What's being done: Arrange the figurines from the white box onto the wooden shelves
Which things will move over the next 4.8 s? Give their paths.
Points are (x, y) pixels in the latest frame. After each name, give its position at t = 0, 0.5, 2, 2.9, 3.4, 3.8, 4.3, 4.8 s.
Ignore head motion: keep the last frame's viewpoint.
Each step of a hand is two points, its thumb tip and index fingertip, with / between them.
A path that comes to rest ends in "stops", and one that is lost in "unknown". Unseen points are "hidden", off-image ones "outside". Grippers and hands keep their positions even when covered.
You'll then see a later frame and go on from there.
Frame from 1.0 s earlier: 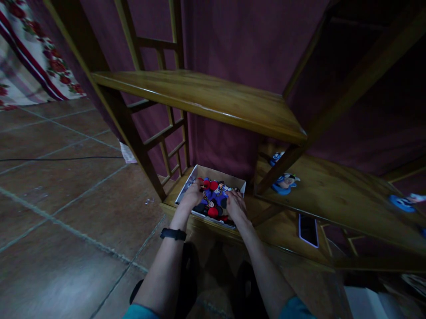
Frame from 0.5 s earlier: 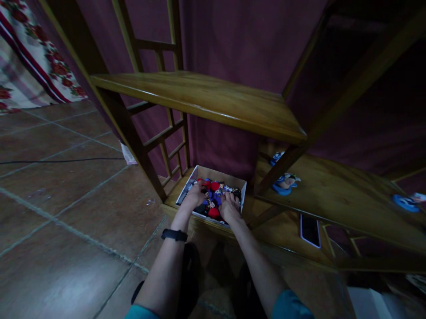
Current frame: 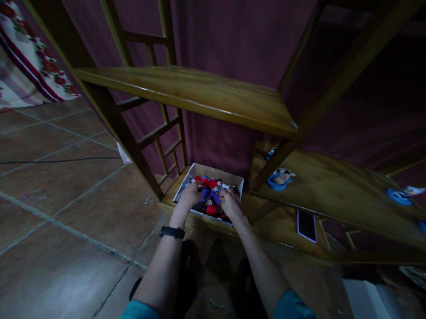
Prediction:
round purple figurine base: (205, 192) (209, 187) (213, 186) (216, 189) stops
right hand: (221, 198)/(219, 198) (227, 184)/(224, 183) (225, 186)/(228, 182) (225, 186)/(228, 182) (225, 188)/(224, 181) (225, 189)/(223, 183) (224, 191)/(219, 185) (224, 193)/(218, 187)

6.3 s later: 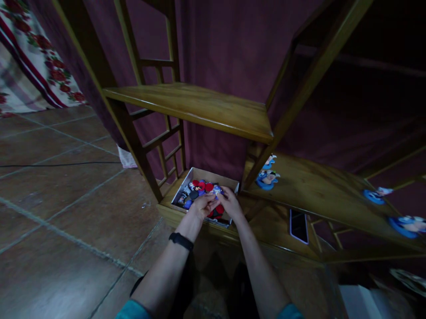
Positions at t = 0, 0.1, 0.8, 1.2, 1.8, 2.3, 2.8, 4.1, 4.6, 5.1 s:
small white and purple figurine: (217, 190) (216, 190) (228, 227) (243, 264) (239, 253) (246, 256) (245, 263) (243, 258) stops
round purple figurine base: hidden hidden (227, 238) (242, 273) (235, 253) (238, 252) (237, 261) hidden hidden hidden
left hand: (216, 196)/(215, 193) (216, 197)/(215, 193) (225, 235)/(225, 230) (242, 270)/(240, 258) (238, 259)/(233, 250) (241, 260)/(238, 253) (239, 264)/(236, 260) (241, 266)/(239, 256) (243, 266)/(239, 258) (239, 264)/(238, 252)
right hand: (219, 194)/(218, 187) (219, 195)/(217, 189) (235, 239)/(229, 229) (249, 274)/(246, 260) (243, 266)/(244, 248) (243, 260)/(243, 249) (242, 266)/(241, 257) (249, 275)/(243, 260) (244, 270)/(242, 260) (249, 273)/(246, 257)

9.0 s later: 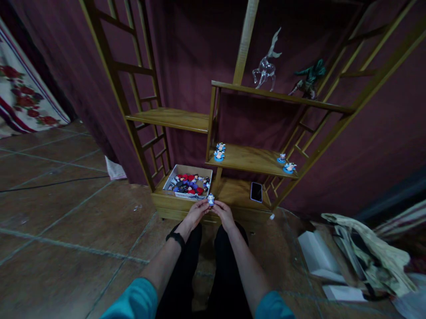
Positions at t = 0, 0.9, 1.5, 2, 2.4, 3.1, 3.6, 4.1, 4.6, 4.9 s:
small white and purple figurine: (211, 199) (213, 204) (212, 204) (212, 204) (212, 205) (213, 204) (214, 200) (216, 200) (219, 206) (227, 208)
round purple figurine base: hidden hidden hidden (211, 205) (212, 207) (213, 209) (214, 205) (215, 207) (216, 210) (223, 212)
left hand: (210, 205)/(209, 201) (212, 209)/(210, 205) (212, 209)/(211, 204) (210, 207)/(209, 200) (211, 208)/(210, 201) (211, 208)/(211, 202) (213, 209)/(213, 201) (213, 209)/(213, 204) (218, 215)/(217, 207) (213, 210)/(212, 204)
right hand: (215, 206)/(214, 202) (214, 207)/(214, 203) (213, 207)/(214, 204) (215, 207)/(215, 201) (216, 206)/(216, 201) (217, 206)/(216, 201) (216, 207)/(214, 202) (216, 208)/(215, 202) (216, 210)/(218, 208) (223, 211)/(225, 208)

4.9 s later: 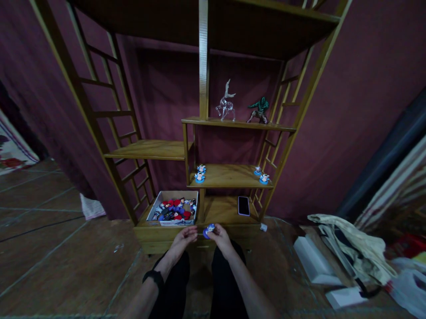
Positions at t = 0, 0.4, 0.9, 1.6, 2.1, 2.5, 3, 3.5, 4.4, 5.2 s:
small white and purple figurine: (210, 229) (226, 176) (219, 172) (213, 169) stops
round purple figurine base: (207, 234) (223, 179) (217, 176) (211, 173) stops
left hand: (198, 234)/(197, 228) (183, 235)/(186, 226) (179, 232)/(183, 227) (179, 231)/(183, 229) (178, 232)/(182, 230) (175, 233)/(180, 230) (181, 234)/(186, 231) (183, 235)/(188, 233) (170, 208)/(169, 204) (171, 206)/(170, 202)
right hand: (208, 233)/(210, 229) (223, 178)/(226, 175) unknown

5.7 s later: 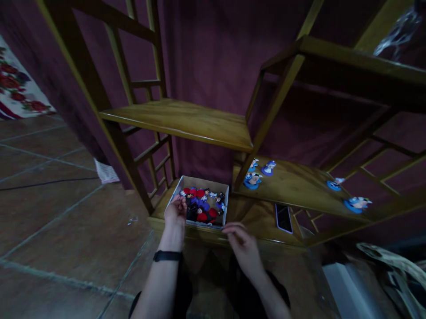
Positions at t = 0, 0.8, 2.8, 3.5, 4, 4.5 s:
small white figurine with dark trim: (220, 198) hidden (216, 207) (218, 205) stops
left hand: (184, 201)/(181, 195) (172, 189)/(169, 184) (205, 203)/(208, 201) (209, 205)/(210, 206) (203, 197)/(205, 194) (192, 196)/(194, 194)
right hand: (237, 231)/(230, 229) (211, 201)/(207, 194) (218, 208)/(218, 206) (221, 206)/(221, 202) stops

